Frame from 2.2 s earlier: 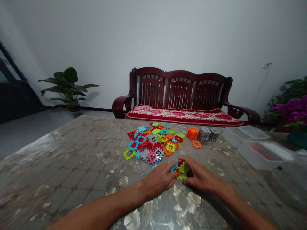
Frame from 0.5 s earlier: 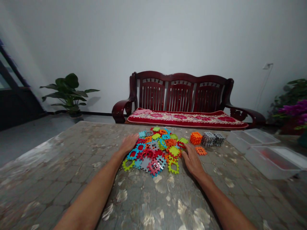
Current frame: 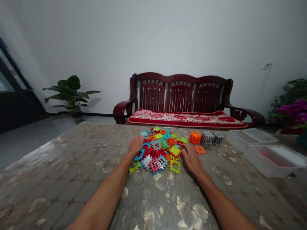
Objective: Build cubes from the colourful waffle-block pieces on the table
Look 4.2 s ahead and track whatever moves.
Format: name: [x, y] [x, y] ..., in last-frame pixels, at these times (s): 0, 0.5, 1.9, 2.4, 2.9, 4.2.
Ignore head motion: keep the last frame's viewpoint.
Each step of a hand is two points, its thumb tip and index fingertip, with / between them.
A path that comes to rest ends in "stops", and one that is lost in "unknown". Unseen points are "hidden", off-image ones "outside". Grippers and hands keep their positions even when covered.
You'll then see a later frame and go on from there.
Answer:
orange waffle piece: hidden hidden [171, 160] [171, 159] [172, 160] [178, 168]
left hand: [143, 136]/[145, 139] [132, 145]/[134, 142] [136, 146]/[137, 143] stops
right hand: [183, 150]/[181, 144] [173, 171]/[172, 151] [178, 161]/[172, 161] [175, 162]/[172, 163] [177, 161]/[175, 164] [180, 173]/[176, 166]

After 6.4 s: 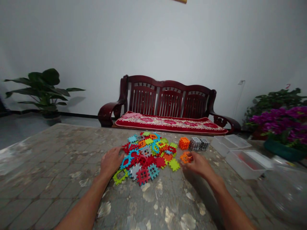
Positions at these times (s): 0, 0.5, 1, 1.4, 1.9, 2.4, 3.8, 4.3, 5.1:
orange waffle piece: [186, 158] [186, 138] [185, 139] [185, 139] [185, 139] [185, 139] [185, 139] [185, 139] hidden
solid orange waffle piece: [168, 157] [168, 157] [168, 157] [167, 157] [169, 157] [178, 160] [188, 154] hidden hidden
right hand: [186, 162]/[187, 157] [187, 140]/[189, 136] [177, 151]/[177, 153] [173, 155]/[173, 155] [172, 152]/[169, 150] [184, 159]/[181, 156] [188, 156]/[193, 150] [178, 154]/[176, 152] [172, 145]/[169, 144]

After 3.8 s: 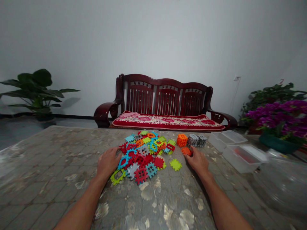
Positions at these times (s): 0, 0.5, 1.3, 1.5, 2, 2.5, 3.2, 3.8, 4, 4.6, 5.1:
orange ring waffle piece: hidden hidden [165, 145] [179, 150] [178, 159] [180, 160] [187, 150] stops
right hand: [186, 153]/[191, 147] [176, 152]/[174, 150] [170, 143]/[166, 142] [183, 147]/[181, 144] [182, 157]/[180, 155] [181, 165]/[180, 157] [188, 153]/[191, 146] [166, 149]/[165, 142] [163, 149]/[163, 137] [166, 149]/[161, 138] [165, 150]/[161, 139]

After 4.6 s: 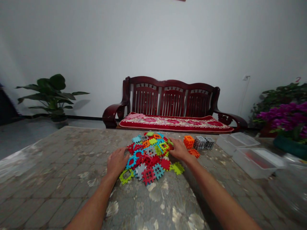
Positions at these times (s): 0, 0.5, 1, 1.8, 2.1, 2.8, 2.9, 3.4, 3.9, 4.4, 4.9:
orange waffle piece: hidden [169, 148] [194, 150] [193, 152] stops
solid lime green waffle piece: [177, 168] [177, 168] [177, 168] [177, 168] [177, 168] [177, 168] [177, 168] [178, 170] [175, 170] [167, 178] [167, 178]
right hand: [172, 150]/[167, 140] [172, 151]/[168, 141] [192, 151]/[197, 146] [191, 154]/[196, 149] [188, 154]/[186, 149] [181, 157]/[177, 157] [180, 157]/[177, 157] [181, 157]/[177, 157] [178, 158]/[175, 157] [153, 154]/[148, 144] [169, 152]/[160, 150]

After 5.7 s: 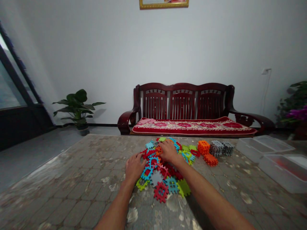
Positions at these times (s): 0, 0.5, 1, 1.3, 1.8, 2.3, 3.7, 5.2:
orange window waffle piece: [158, 151] [208, 151] [209, 156] [211, 156] [206, 143] stops
right hand: [160, 153]/[158, 147] [208, 153]/[211, 147] [209, 158]/[214, 152] [210, 157]/[215, 150] [206, 142]/[210, 136] [189, 154]/[187, 150] [159, 149]/[158, 149] [156, 150]/[159, 148]

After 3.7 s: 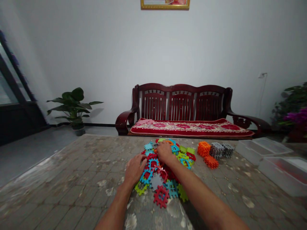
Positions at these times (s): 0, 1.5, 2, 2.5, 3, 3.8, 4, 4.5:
orange window waffle piece: [156, 151] [155, 150] [155, 149] [175, 150] [174, 150] [201, 152] [201, 151] hidden
right hand: [158, 151]/[158, 150] [155, 152]/[158, 149] [157, 150]/[157, 152] [178, 148]/[182, 152] [174, 152]/[178, 146] [214, 153]/[209, 147] [210, 153]/[205, 150] [197, 152]/[191, 145]

